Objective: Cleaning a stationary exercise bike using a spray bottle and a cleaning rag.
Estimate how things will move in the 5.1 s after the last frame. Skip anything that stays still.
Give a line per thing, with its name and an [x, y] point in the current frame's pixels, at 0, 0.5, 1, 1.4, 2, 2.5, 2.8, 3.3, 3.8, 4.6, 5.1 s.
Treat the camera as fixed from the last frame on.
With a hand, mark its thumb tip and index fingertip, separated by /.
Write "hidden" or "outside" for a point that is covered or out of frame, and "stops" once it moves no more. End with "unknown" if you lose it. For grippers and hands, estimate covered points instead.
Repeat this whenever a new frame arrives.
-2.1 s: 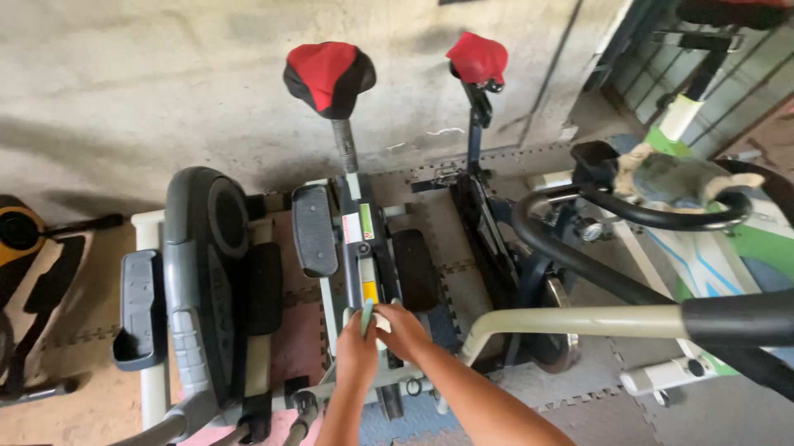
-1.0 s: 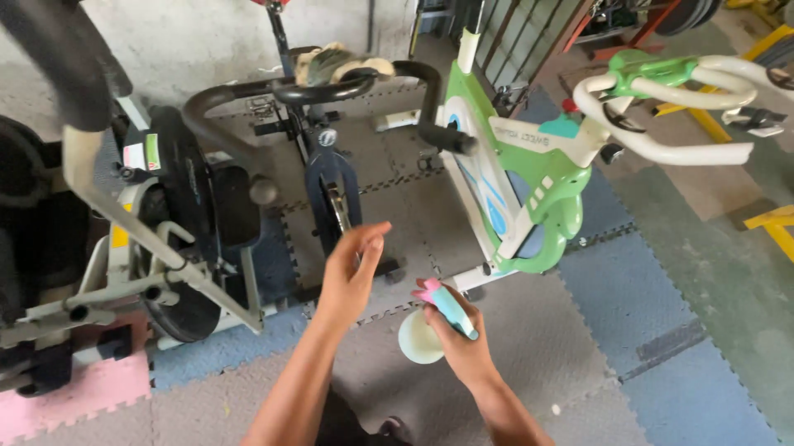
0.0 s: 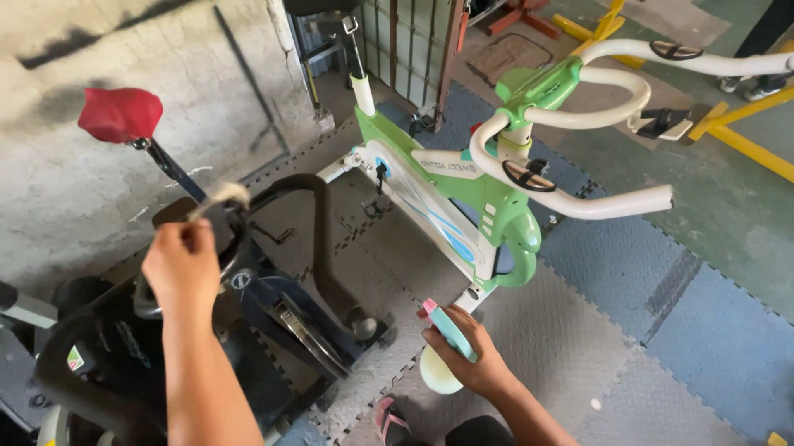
white spray bottle with teal and pink nozzle: [444, 351] [580, 322] [634, 306] [655, 275] [651, 274] [660, 246] [662, 227] [679, 238] [669, 282] [580, 284] [588, 304]
beige and dark gray cleaning rag: [213, 223] [388, 272] [537, 288] [522, 180] [478, 167] [488, 193] [543, 224] [499, 218] [502, 280] [516, 234] [586, 227]
left hand: [203, 228]/[195, 238] [353, 252]/[354, 217] [517, 272]/[531, 257] [506, 166]/[463, 161] [474, 142]/[427, 131] [478, 166]/[488, 153] [521, 194]/[524, 194] [493, 207]/[484, 221] [483, 257]/[453, 259] [566, 300]/[547, 271] [611, 296]/[576, 266]
right hand: [427, 335]/[424, 317] [566, 303]/[550, 283] [593, 295]/[590, 284] [628, 250]/[615, 248] [622, 254]/[612, 246] [633, 234]/[618, 233] [637, 217]/[611, 206] [654, 228]/[634, 224] [639, 286]/[638, 270] [568, 300]/[540, 256] [615, 209]/[582, 207]

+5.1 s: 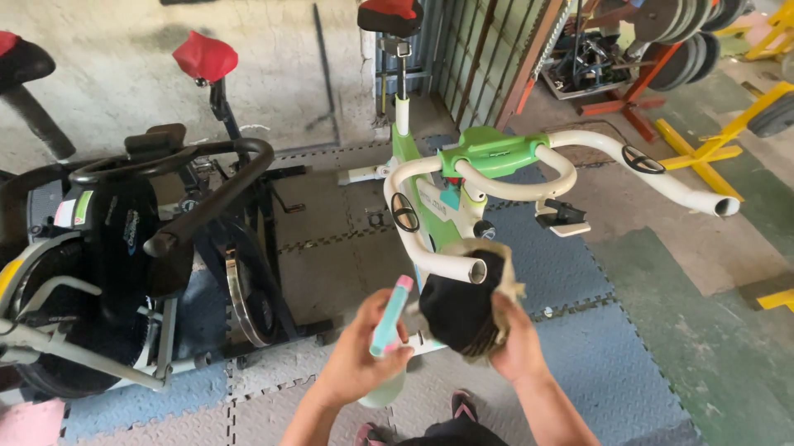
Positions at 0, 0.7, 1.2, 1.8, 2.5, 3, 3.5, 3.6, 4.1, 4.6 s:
white spray bottle with teal and pink nozzle: [386, 351] [405, 312] [429, 293] [414, 295] [375, 315] [404, 318] [503, 360] [520, 340] [506, 251] [494, 235]
beige and dark gray cleaning rag: [469, 301] [452, 185] [388, 191] [378, 210] [423, 280] [426, 285] [564, 250] [619, 197] [514, 205] [515, 166]
left hand: [409, 354]/[395, 315] [421, 316]/[420, 258] [442, 301]/[440, 255] [426, 298]/[422, 253] [386, 316]/[383, 267] [414, 320]/[408, 275] [505, 349]/[495, 308] [524, 329]/[514, 289] [518, 234]/[526, 201] [501, 222]/[501, 182]
right hand: [500, 296]/[481, 284] [456, 213]/[444, 210] [377, 181]/[380, 179] [390, 204]/[381, 195] [440, 319]/[425, 306] [422, 270]/[405, 278] [581, 252]/[565, 189] [613, 226]/[639, 148] [520, 188]/[509, 178] [507, 152]/[508, 143]

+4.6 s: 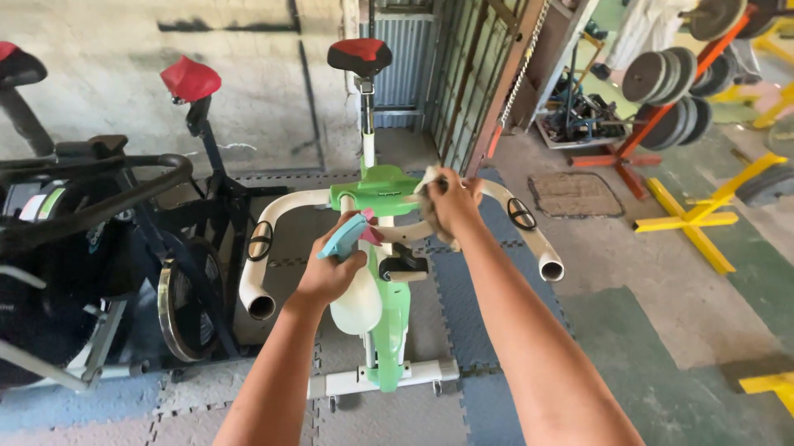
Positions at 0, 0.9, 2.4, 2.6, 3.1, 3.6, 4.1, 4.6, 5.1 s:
white spray bottle with teal and pink nozzle: [352, 273] [344, 277] [357, 273] [361, 279] [352, 280] [350, 278] [350, 275] [345, 295] [331, 315]
beige and dark gray cleaning rag: [438, 202] [436, 217] [397, 194] [383, 203] [375, 197] [395, 203] [387, 207] [405, 209] [411, 240]
left hand: [361, 259]/[368, 217] [352, 271]/[368, 242] [359, 271]/[373, 248] [363, 276]/[378, 255] [354, 280]/[372, 262] [354, 276]/[372, 258] [354, 275]/[370, 256] [344, 287]/[357, 262] [332, 305]/[332, 266]
right hand: [426, 187]/[434, 177] [435, 213]/[441, 210] [405, 207]/[388, 183] [391, 217]/[365, 191] [369, 194]/[367, 181] [405, 221]/[390, 205] [390, 216]/[376, 184] [405, 191]/[401, 183] [362, 219]/[369, 209]

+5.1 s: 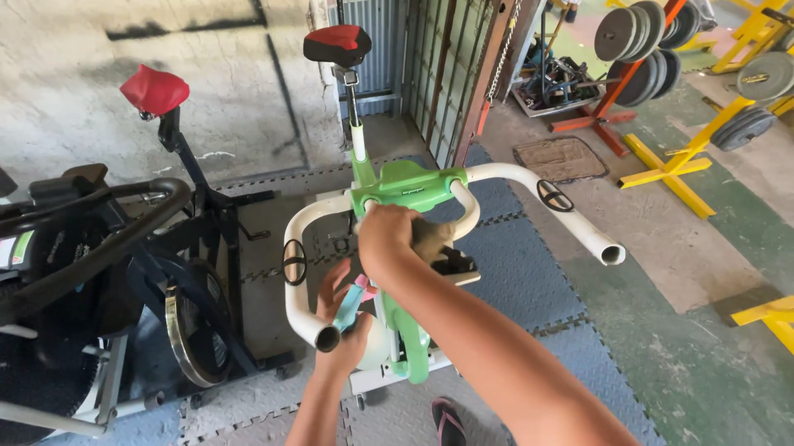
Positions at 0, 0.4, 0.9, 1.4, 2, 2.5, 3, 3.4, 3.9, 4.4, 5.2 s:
white spray bottle with teal and pink nozzle: [362, 327] [352, 363] [380, 366] [496, 353] [516, 249] [484, 241] [474, 240] [465, 255] [466, 260] [463, 260] [591, 302]
beige and dark gray cleaning rag: [428, 238] [410, 233] [380, 258] [498, 287] [502, 205] [460, 187] [464, 188] [510, 216] [516, 215] [524, 205] [598, 264]
left hand: [360, 316]/[356, 276] [354, 349]/[363, 316] [387, 350]/[398, 320] [515, 336]/[515, 317] [519, 232]/[519, 210] [493, 220]/[483, 218] [484, 223]/[474, 224] [477, 225]/[464, 226] [481, 233]/[468, 226] [477, 228]/[465, 211] [585, 286]/[584, 258]
right hand: [375, 221]/[380, 210] [364, 216]/[376, 199] [406, 270]/[374, 234] [526, 287]/[509, 290] [503, 206]/[491, 199] [467, 193]/[449, 174] [467, 201]/[478, 193] [502, 210]/[514, 182] [512, 219]/[532, 200] [524, 181]/[498, 192] [620, 241]/[584, 244]

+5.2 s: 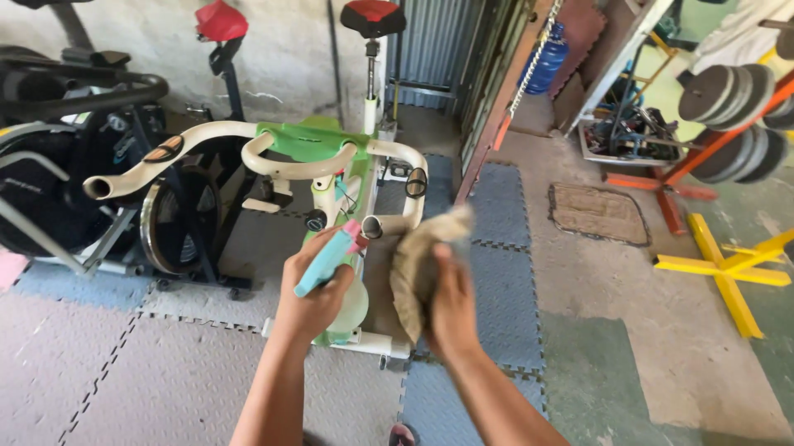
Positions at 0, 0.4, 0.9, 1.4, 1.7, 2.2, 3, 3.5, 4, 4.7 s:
white spray bottle with teal and pink nozzle: [337, 284] [345, 316] [348, 331] [326, 384] [257, 405] [225, 369] [262, 320] [259, 320] [240, 325] [233, 318]
beige and dark gray cleaning rag: [422, 270] [370, 255] [383, 246] [405, 330] [303, 370] [299, 363] [315, 324] [322, 306] [309, 267] [315, 254]
left hand: [343, 267]/[352, 239] [350, 299]/[359, 268] [354, 320]/[374, 291] [346, 378]/[359, 350] [291, 394]/[297, 378] [236, 373]/[254, 346] [274, 307]/[281, 289] [268, 312]/[275, 295] [251, 318]/[259, 301] [244, 312]/[249, 294]
right hand: [445, 253]/[427, 248] [392, 228]/[368, 226] [398, 215]/[387, 225] [437, 293]/[404, 298] [325, 344]/[299, 336] [321, 337]/[299, 339] [319, 274]/[313, 273] [316, 314]/[328, 299] [310, 284]/[298, 261] [301, 263]/[309, 244]

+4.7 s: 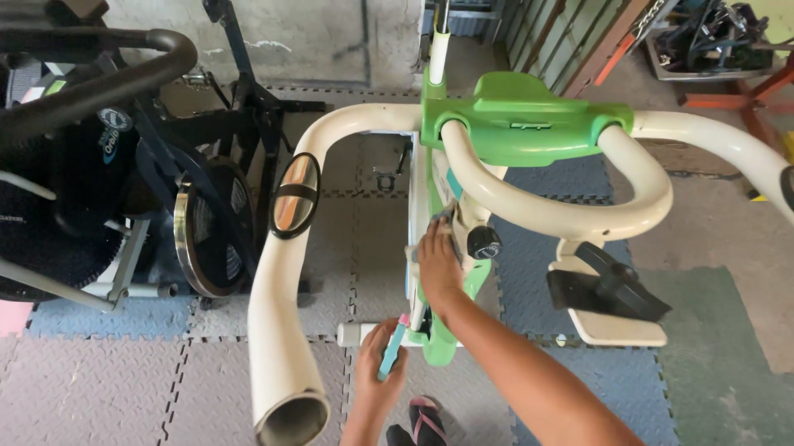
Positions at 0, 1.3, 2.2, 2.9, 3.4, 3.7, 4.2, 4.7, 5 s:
white spray bottle with teal and pink nozzle: [387, 361] [420, 373] outside [409, 429] [417, 420] [413, 417] outside outside [590, 442]
beige and dark gray cleaning rag: [440, 245] [444, 308] [449, 419] [444, 326] [443, 343] [447, 344] [478, 336] [532, 421] [613, 348]
left hand: [398, 348]/[397, 323] [431, 366]/[438, 337] outside/[435, 422] [421, 427]/[428, 401] [432, 422]/[439, 401] [428, 415]/[435, 395] outside/[456, 416] outside [612, 427]/[620, 381]
right hand: [425, 259]/[428, 232] [436, 329]/[440, 297] [467, 394]/[443, 395] [470, 314]/[450, 344] [454, 335]/[444, 346] [461, 329]/[448, 321] [502, 328]/[486, 319] [565, 425]/[532, 425] [664, 348]/[623, 352]

